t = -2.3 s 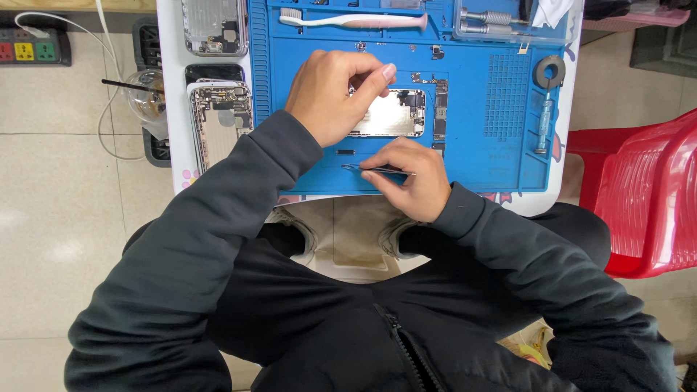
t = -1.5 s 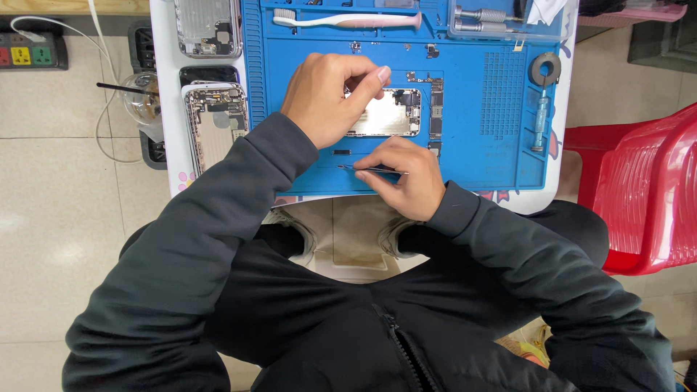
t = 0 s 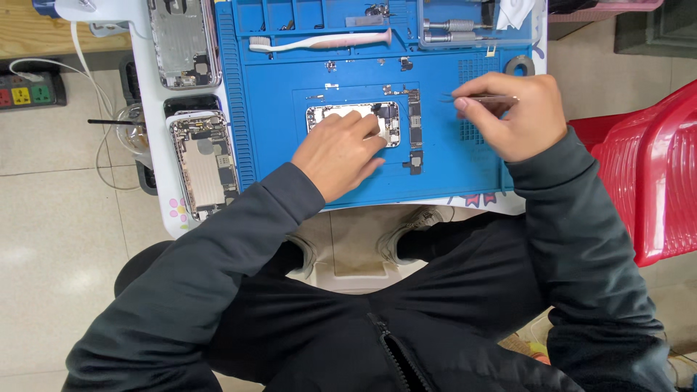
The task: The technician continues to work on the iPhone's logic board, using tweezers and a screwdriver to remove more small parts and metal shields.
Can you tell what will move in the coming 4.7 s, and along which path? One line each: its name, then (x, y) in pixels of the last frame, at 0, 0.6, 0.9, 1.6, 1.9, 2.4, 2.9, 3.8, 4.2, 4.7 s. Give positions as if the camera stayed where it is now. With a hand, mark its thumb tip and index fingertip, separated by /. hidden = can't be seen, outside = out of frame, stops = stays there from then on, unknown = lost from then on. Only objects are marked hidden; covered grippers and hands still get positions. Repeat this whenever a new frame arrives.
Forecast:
curved metal tweezers: (482, 98) (482, 96) (480, 97) (477, 81) (472, 84) (470, 77) (463, 77) (459, 85) stops
light blue precision screwdriver: hidden hidden hidden hidden hidden hidden hidden (524, 114) (534, 79) (433, 120)
left hand: (379, 161)/(376, 148) (392, 172)/(383, 133) (392, 171)/(383, 132) (390, 172)/(382, 134) (389, 172)/(382, 135) (389, 171)/(380, 135) (389, 171)/(383, 132) (388, 170)/(383, 132) (388, 170)/(382, 135) (383, 170)/(384, 144)
right hand: (460, 100)/(456, 93) (472, 98)/(463, 85) (480, 98)/(470, 84) (465, 81)/(485, 103) (459, 82)/(484, 111) (458, 78)/(486, 114) (451, 80)/(483, 112) (520, 116)/(536, 122) (509, 73)/(519, 68) (416, 117)/(420, 118)

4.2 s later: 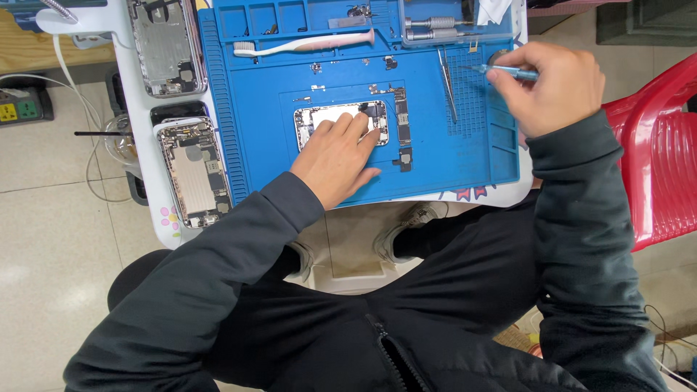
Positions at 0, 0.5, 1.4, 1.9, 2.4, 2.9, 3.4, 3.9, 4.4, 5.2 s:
light blue precision screwdriver: (516, 73) (419, 117) (384, 122) stops
right hand: (492, 68)/(501, 62) (403, 115)/(406, 116) (384, 118)/(395, 120) (382, 120)/(369, 107) (382, 116)/(371, 111) (381, 117)/(371, 111) (380, 122)/(376, 110) stops

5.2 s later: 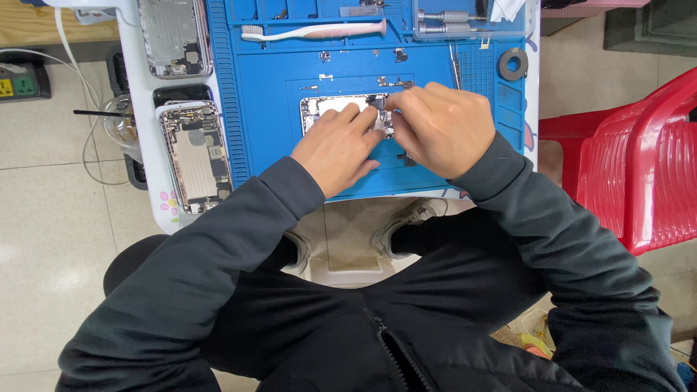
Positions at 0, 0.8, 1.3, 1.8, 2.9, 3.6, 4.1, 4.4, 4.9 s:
light blue precision screwdriver: (391, 112) (398, 112) (399, 114) (408, 113) (454, 85) (450, 87) (519, 61) (522, 97) (516, 111)
left hand: (374, 162)/(378, 135) (374, 161)/(379, 134) (373, 161)/(377, 135) (374, 159)/(377, 133) (387, 116)/(390, 117) (385, 110)/(389, 113) (383, 108)/(384, 117) (383, 108)/(385, 117) (387, 120)/(386, 130)
right hand: (396, 113)/(389, 106) (398, 115)/(391, 105) (399, 120)/(395, 108) (405, 121)/(399, 106) (434, 86)/(454, 68) (429, 90)/(448, 73) (517, 59)/(534, 43) (521, 82)/(534, 64) (512, 96)/(526, 85)

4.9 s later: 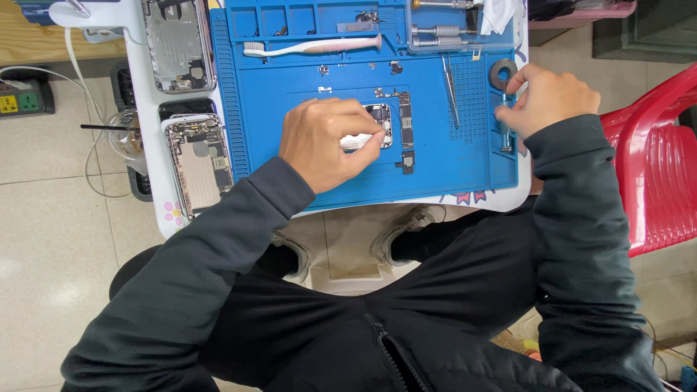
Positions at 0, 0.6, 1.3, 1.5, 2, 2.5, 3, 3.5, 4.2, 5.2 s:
curved metal tweezers: (450, 91) (453, 86) (461, 86) (470, 85) (479, 77) (454, 127) (449, 132) (443, 137) (446, 114) (424, 189)
left hand: (380, 130)/(380, 140) (372, 136)/(380, 144) (381, 131)/(384, 140) (382, 130)/(385, 141) (383, 130)/(388, 139) (380, 138)/(389, 141) (380, 139)/(387, 141) (381, 138)/(388, 140) (364, 130)/(373, 125) (360, 129)/(366, 131)
right hand: (501, 105)/(514, 95) (453, 90)/(456, 70) (459, 96)/(449, 84) (456, 78)/(461, 70) (452, 83)/(453, 77) (415, 132)/(415, 131) (410, 134)/(410, 135) (408, 138)/(408, 143) (421, 118)/(419, 117) (410, 185)/(409, 186)

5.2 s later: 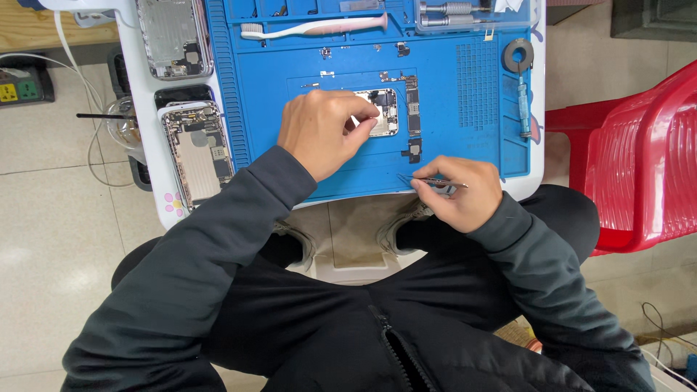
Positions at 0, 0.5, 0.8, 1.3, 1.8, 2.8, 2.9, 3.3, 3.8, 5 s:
curved metal tweezers: (435, 182) (438, 182) (437, 181) (433, 183) (437, 182) (433, 183) (432, 182) (431, 184) (448, 174) (471, 119)
left hand: (366, 117)/(372, 118) (364, 117)/(370, 119) (364, 118)/(369, 119) (365, 119)/(370, 119) (366, 119)/(370, 119) (366, 122)/(371, 121) (366, 121)/(371, 121) (367, 123)/(372, 122) (384, 137)/(387, 132) (396, 117)/(402, 107)
right hand: (418, 175)/(417, 176) (419, 177)/(420, 177) (422, 175)/(420, 176) (418, 176)/(416, 175) (420, 177)/(420, 179) (418, 176)/(415, 177) (418, 177)/(415, 177) (417, 179)/(413, 179) (426, 167)/(422, 167) (432, 105)/(436, 106)

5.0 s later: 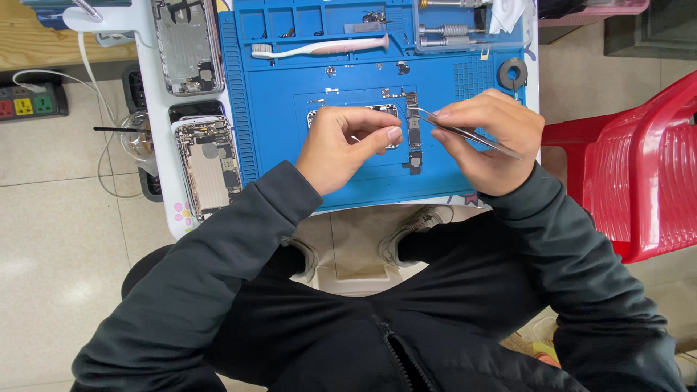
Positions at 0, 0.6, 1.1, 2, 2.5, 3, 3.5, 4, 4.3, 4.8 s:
curved metal tweezers: (468, 133) (456, 149) (453, 156) (458, 156) (451, 160) (452, 158) (450, 158) (452, 159) (451, 153) (433, 151)
left hand: (398, 131)/(403, 122) (400, 135)/(404, 125) (400, 136)/(405, 127) (400, 135)/(405, 126) (401, 138)/(406, 130) (400, 142)/(406, 129) (400, 140)/(405, 133) (399, 137)/(405, 130) (393, 141)/(402, 123) (328, 111)/(328, 93)
right hand: (431, 120)/(435, 121) (422, 139)/(420, 146) (419, 142)/(416, 149) (424, 141)/(422, 148) (419, 145)/(416, 152) (421, 142)/(416, 151) (420, 143)/(416, 152) (421, 143)/(416, 150) (422, 141)/(420, 146) (405, 152)/(403, 146)

